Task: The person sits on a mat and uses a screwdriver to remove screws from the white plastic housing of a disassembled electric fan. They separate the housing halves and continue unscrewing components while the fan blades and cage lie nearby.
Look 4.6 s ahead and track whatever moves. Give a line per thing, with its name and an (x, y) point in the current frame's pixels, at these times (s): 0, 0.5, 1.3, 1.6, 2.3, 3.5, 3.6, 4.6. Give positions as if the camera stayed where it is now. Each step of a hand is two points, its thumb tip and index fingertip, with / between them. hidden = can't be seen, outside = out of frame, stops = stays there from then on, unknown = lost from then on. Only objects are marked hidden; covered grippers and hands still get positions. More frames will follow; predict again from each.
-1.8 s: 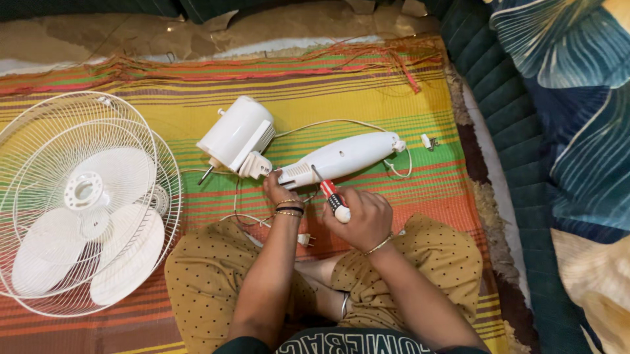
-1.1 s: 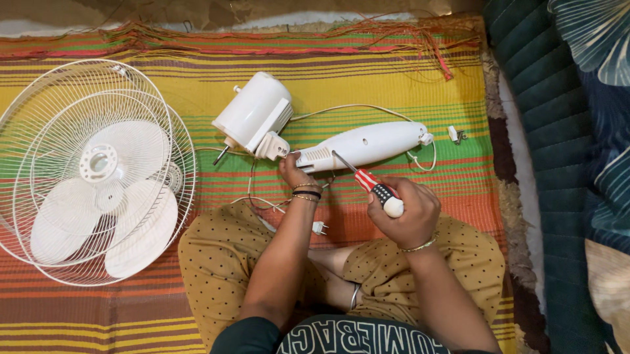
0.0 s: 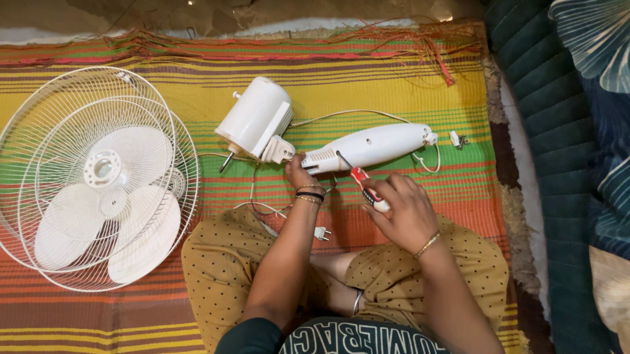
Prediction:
red and white handled screwdriver: (362, 180) (355, 188) (350, 193) (344, 201) (353, 197) (348, 189) (346, 195) (347, 196)
left hand: (300, 154)/(300, 155) (300, 153)/(300, 155) (300, 144)/(302, 146) (300, 146)/(302, 149) (301, 144)/(301, 147) (303, 142)/(306, 142) stops
right hand: (366, 208)/(365, 183) (364, 220)/(364, 185) (354, 219)/(366, 201) (345, 244)/(343, 212) (355, 225)/(374, 207) (350, 218)/(362, 198) (349, 225)/(346, 210) (345, 231)/(367, 195)

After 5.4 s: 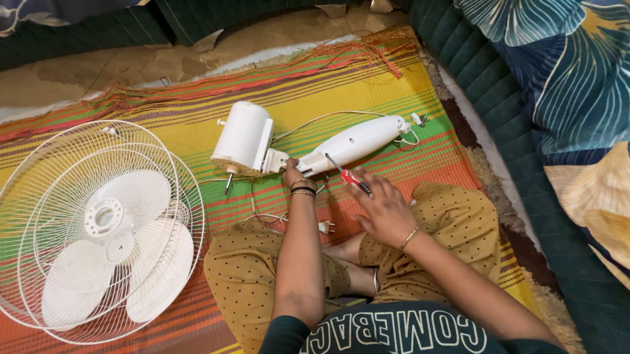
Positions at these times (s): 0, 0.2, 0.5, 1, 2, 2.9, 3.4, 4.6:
red and white handled screwdriver: (349, 177) (350, 180) (352, 180) (350, 180) (397, 158) (411, 152) (405, 158) (374, 171)
long white plastic fan housing: (351, 144) (352, 144) (352, 144) (351, 146) (352, 146) (362, 152) (354, 155) (354, 153)
left hand: (294, 159)/(297, 160) (294, 160)/(297, 161) (294, 160)/(296, 161) (294, 161)/(297, 162) (292, 161)/(294, 162) (342, 185)/(325, 158) (341, 184)/(320, 161) (341, 184)/(323, 163)
right hand: (358, 217)/(351, 185) (360, 203)/(364, 184) (355, 208)/(363, 175) (361, 209)/(367, 184) (427, 165)/(427, 160) (442, 159)/(426, 163) (418, 173)/(430, 162) (374, 183)/(388, 174)

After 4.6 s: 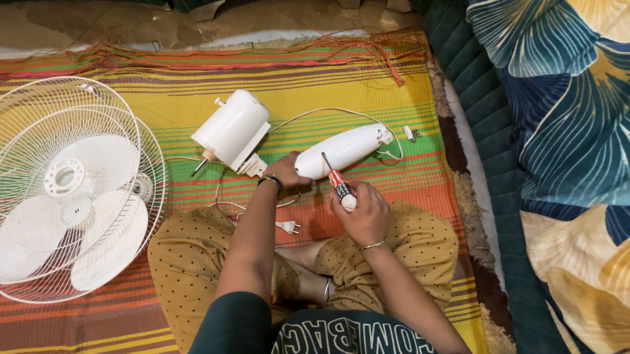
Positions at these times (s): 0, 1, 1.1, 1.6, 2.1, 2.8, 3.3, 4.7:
red and white handled screwdriver: (337, 182) (350, 185) (350, 184) (354, 186) (356, 198) (343, 154) (328, 166) (333, 160)
left hand: (312, 184)/(300, 158) (312, 185)/(294, 150) (314, 183)/(296, 151) (348, 225)/(331, 215) (355, 236)/(357, 230) (314, 181)/(301, 149) (322, 164)/(309, 140) (331, 176)/(306, 144)
right hand: (334, 195)/(350, 188) (350, 201)/(362, 183) (349, 202)/(361, 185) (353, 197)/(379, 184) (354, 211)/(376, 197) (339, 147)/(361, 145) (316, 163)/(325, 161) (330, 172)/(350, 154)

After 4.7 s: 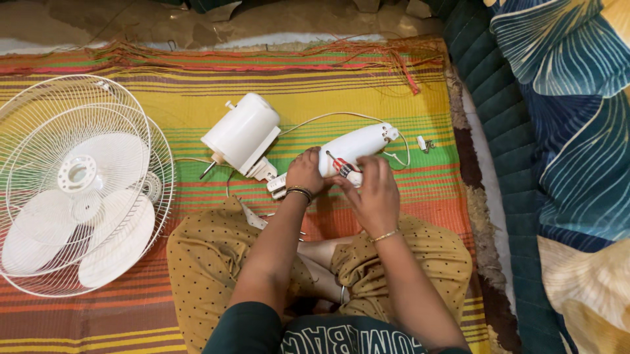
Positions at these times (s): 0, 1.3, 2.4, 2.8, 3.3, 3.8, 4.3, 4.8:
right hand: (339, 179)/(360, 161) (337, 200)/(357, 171) (333, 193)/(357, 170) (362, 200)/(340, 185) (342, 197)/(340, 184) (344, 199)/(350, 178) (338, 201)/(345, 179) (339, 195)/(353, 176)

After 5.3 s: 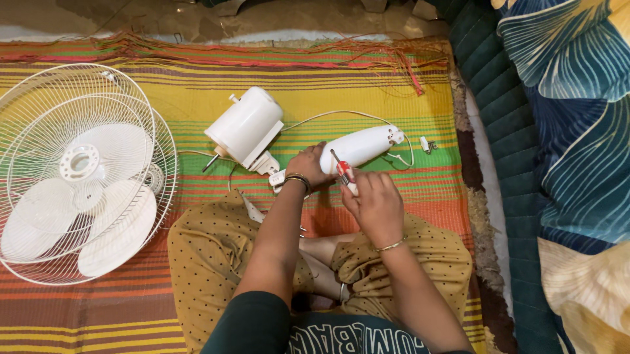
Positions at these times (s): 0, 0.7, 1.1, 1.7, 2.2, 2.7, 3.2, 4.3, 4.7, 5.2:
right hand: (342, 186)/(354, 171) (337, 211)/(338, 181) (352, 202)/(339, 194) (345, 213)/(344, 179) (336, 204)/(356, 166) (343, 191)/(371, 158) (336, 187)/(355, 167) (363, 190)/(354, 169) (347, 194)/(342, 179) (349, 196)/(345, 176)

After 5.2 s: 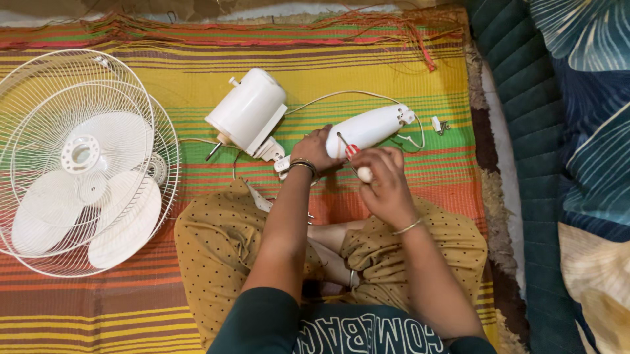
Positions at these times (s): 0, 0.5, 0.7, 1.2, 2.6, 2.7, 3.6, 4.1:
red and white handled screwdriver: (352, 152) (349, 153) (355, 154) (366, 158) (417, 150) (415, 151) (327, 178) (315, 174)
left hand: (346, 162)/(328, 123) (347, 163)/(329, 123) (347, 164)/(328, 124) (346, 166)/(328, 124) (345, 160)/(332, 128) (344, 160)/(331, 129) (338, 135)/(327, 124) (342, 140)/(328, 124)
right hand: (360, 183)/(356, 162) (351, 182)/(352, 159) (339, 187)/(373, 145) (372, 179)/(382, 163) (423, 157)/(443, 157) (422, 159)/(441, 160) (333, 201)/(339, 202) (313, 202)/(314, 196)

